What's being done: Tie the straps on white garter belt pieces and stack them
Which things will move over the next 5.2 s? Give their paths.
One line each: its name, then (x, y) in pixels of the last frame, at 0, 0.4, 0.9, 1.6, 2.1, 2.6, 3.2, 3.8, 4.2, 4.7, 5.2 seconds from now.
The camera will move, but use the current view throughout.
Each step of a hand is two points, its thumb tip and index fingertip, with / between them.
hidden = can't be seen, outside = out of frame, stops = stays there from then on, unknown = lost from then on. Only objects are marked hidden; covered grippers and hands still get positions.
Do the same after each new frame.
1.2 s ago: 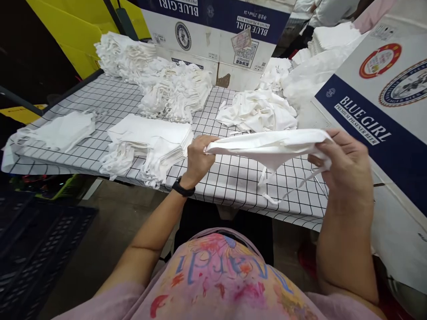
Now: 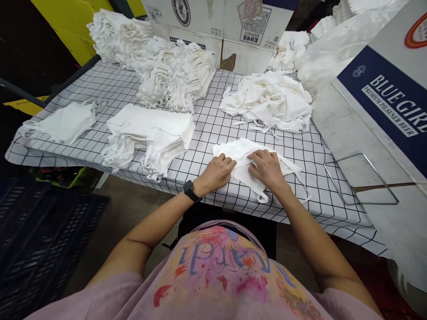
white strapped fabric garment: (244, 164) (243, 161) (242, 161) (264, 144) (280, 144) (269, 134) (252, 160) (255, 162) (256, 160) (257, 157) (230, 158)
left hand: (227, 169)/(232, 168) (225, 160)/(233, 161) (224, 164)/(231, 165) (223, 139)/(230, 136) (210, 113)/(213, 112) (188, 88)/(199, 88) (213, 171)/(220, 166) (240, 147)/(242, 145) (242, 146)/(241, 143) (245, 123)/(238, 123) (243, 112)/(236, 110)
right hand: (253, 163)/(247, 159) (246, 162)/(245, 158) (243, 166)/(243, 160) (327, 99)/(314, 90) (365, 107)/(360, 96) (357, 116)/(350, 103) (286, 170)/(289, 163) (288, 157)/(287, 157) (294, 149)/(296, 150) (295, 149)/(296, 152) (264, 160)/(257, 154)

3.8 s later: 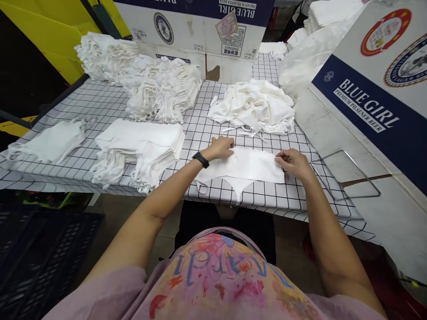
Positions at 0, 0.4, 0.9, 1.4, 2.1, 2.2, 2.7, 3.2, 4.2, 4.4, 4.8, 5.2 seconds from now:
white strapped fabric garment: (246, 166) (245, 165) (243, 162) (216, 166) (210, 166) (212, 162) (233, 156) (240, 150) (253, 111) (256, 107) (254, 110) (261, 116)
left hand: (230, 152)/(232, 151) (231, 152)/(230, 149) (225, 132)/(220, 132) (220, 124)/(214, 121) (212, 120)/(205, 115) (209, 120)/(202, 118) (186, 112)/(181, 114) (187, 112)/(180, 111) (187, 65)/(188, 61) (185, 60)/(186, 49) (178, 54)/(179, 37) (186, 63)/(187, 57)
right hand: (276, 159)/(275, 159) (279, 151)/(281, 152) (278, 152)/(281, 154) (250, 164)/(244, 159) (224, 160)/(225, 162) (231, 158)/(233, 161) (285, 151)/(286, 159) (298, 149)/(306, 151) (337, 106)/(338, 102) (337, 103)/(349, 83) (347, 102)/(353, 87) (341, 108)/(348, 103)

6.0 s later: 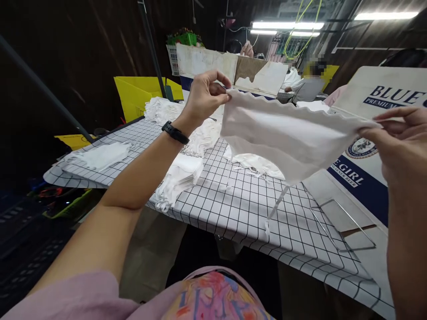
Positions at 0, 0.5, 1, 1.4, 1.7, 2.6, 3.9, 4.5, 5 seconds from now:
white strapped fabric garment: (287, 136) (312, 125) (257, 212) (242, 199) (246, 199) (243, 199) (242, 198) (242, 198) (246, 199)
left hand: (234, 97)/(229, 91) (219, 82)/(218, 68) (213, 174)/(211, 166) (214, 177)/(216, 175) (239, 185)/(244, 184) (276, 224)/(280, 209) stops

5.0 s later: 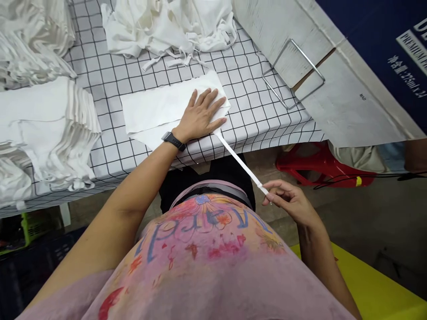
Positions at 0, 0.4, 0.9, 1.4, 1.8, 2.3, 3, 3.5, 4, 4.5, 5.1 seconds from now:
white strapped fabric garment: (177, 111) (170, 106) (173, 100) (173, 97) (173, 96) (172, 97) (172, 99) (171, 98) (171, 99) (171, 102) (162, 109)
left hand: (227, 122)/(228, 99) (205, 98)/(209, 90) (199, 115)/(202, 109) (195, 108)/(198, 109) (197, 107)/(198, 108) (195, 104)/(196, 111) (195, 105)/(196, 116) (196, 105)/(196, 116) (194, 106)/(195, 118) (196, 108)/(196, 116) (132, 140)/(138, 139)
right hand: (265, 192)/(259, 185) (249, 165)/(244, 157) (224, 130)/(222, 128) (206, 110)/(208, 118) (199, 103)/(201, 111) (198, 101)/(200, 111) (198, 102)/(200, 111) (197, 104)/(201, 112) (198, 109)/(203, 116) (196, 111)/(203, 117) (206, 166)/(206, 167)

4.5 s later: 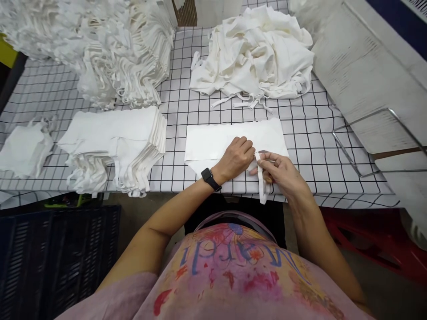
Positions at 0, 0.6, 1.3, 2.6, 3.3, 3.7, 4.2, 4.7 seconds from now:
white strapped fabric garment: (235, 147) (231, 159) (230, 162) (231, 162) (228, 163) (227, 166) (224, 171) (225, 162)
left hand: (252, 150)/(248, 156) (195, 179)/(199, 177) (212, 202)/(214, 203) (215, 207)/(216, 204) (210, 200)/(211, 201) (211, 200)/(212, 204) (224, 220)/(228, 213) (225, 219)/(228, 219)
right hand: (255, 159)/(258, 162) (248, 213)/(245, 209) (213, 214)/(216, 218) (225, 211)/(219, 199) (233, 232)/(227, 223) (239, 233)/(231, 225) (224, 224)/(221, 214) (221, 200)/(219, 199)

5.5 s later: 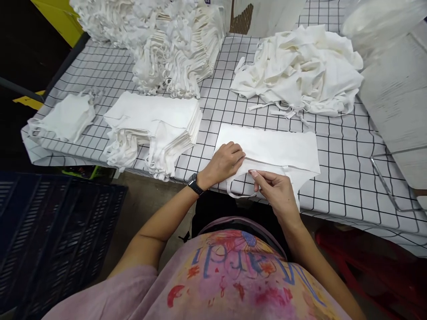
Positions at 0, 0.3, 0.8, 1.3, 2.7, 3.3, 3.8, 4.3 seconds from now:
right hand: (252, 171)/(247, 176) (250, 163)/(247, 168) (242, 158)/(245, 169) (242, 162)/(246, 170) (244, 161)/(251, 168) (243, 160)/(249, 167) stops

